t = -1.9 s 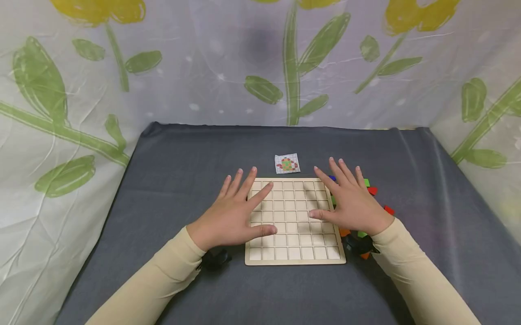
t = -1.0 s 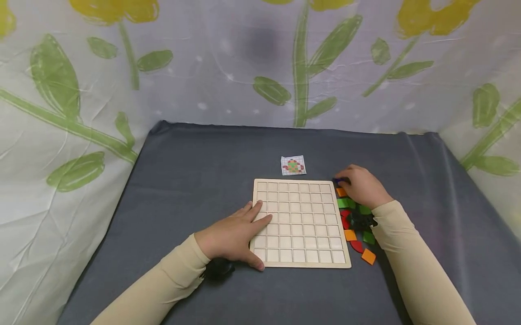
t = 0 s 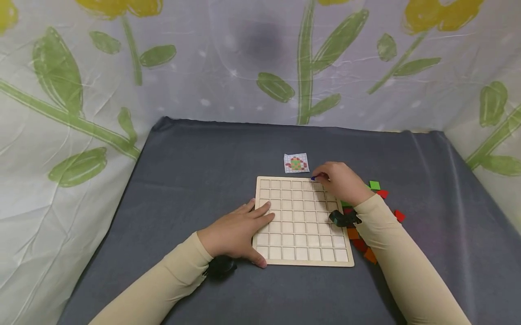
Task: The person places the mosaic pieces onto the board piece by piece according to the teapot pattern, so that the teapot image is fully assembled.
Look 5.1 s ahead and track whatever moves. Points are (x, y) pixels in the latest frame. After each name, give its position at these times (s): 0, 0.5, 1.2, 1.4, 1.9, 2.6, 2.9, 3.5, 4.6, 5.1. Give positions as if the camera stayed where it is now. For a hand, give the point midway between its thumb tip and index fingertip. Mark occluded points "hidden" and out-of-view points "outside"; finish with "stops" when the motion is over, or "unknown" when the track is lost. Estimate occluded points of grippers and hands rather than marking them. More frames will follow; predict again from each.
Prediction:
blue semicircle tile: (313, 178) (296, 181) (296, 186) stops
orange square tile: (345, 190) (345, 190) (345, 190) (345, 190) (345, 190) (345, 190) (346, 192) (348, 189) (297, 194) (298, 196)
right hand: (308, 179) (291, 182) (289, 185) (289, 186) (298, 184) (332, 187) (336, 192) (341, 189) (293, 192) (292, 193)

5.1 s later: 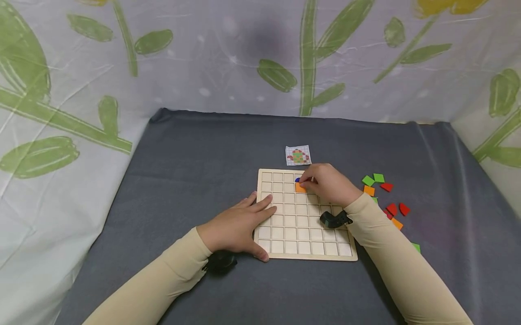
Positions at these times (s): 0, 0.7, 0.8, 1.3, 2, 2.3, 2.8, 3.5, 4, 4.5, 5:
red quarter-circle tile: (353, 206) (353, 206) (353, 206) (353, 206) (353, 206) (352, 205) (351, 201) (323, 186) (312, 186) stops
right hand: (293, 185) (295, 186) (298, 187) (325, 186) (343, 206) (343, 207) (341, 202) (317, 187) (304, 186) (302, 188) (307, 189)

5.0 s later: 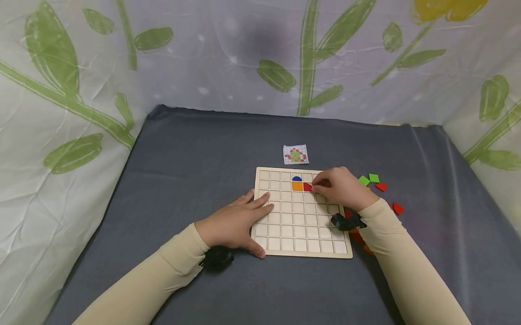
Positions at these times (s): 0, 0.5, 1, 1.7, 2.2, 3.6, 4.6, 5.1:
red quarter-circle tile: (348, 214) (348, 214) (348, 215) (331, 201) (297, 188) (285, 186) stops
right hand: (304, 188) (328, 204) (338, 217) (322, 201) (292, 188) (281, 181) (279, 190) (280, 188)

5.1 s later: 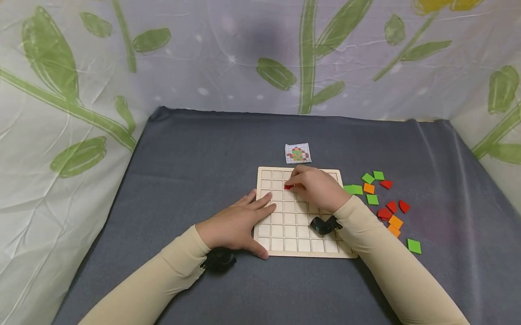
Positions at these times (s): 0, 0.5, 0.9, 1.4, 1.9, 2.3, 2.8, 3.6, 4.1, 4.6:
green square tile: (349, 189) (349, 189) (349, 189) (349, 189) (350, 192) (344, 191) (320, 191) (312, 195) stops
right hand: (282, 187) (292, 182) (323, 185) (345, 185) (341, 192) (336, 190) (313, 191) (304, 193) (308, 191) (341, 176)

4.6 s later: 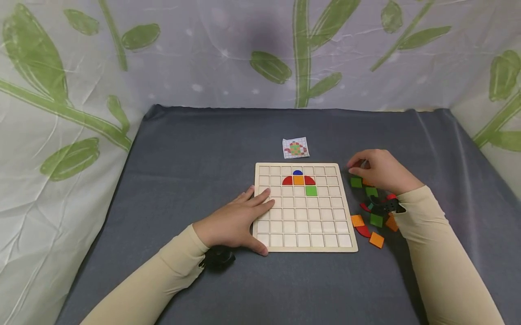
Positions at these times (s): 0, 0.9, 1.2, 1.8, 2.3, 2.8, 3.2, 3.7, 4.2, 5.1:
green square tile: hidden (361, 171) (356, 170) (320, 174) (301, 183) (299, 189) stops
right hand: (340, 170) (351, 171) (348, 170) (314, 174) (293, 184) (290, 188) (290, 188) (290, 190) (312, 179) (369, 167)

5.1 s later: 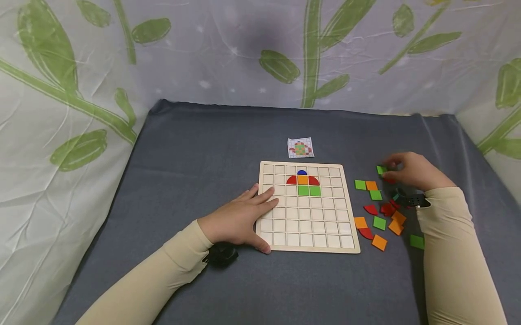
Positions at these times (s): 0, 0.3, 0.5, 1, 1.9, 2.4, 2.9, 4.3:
green square tile: (382, 170) (378, 170) (371, 172) (340, 172) (295, 188) (292, 190) stops
right hand: (374, 170) (368, 171) (362, 172) (334, 172) (290, 186) (285, 188) (284, 188) (295, 184)

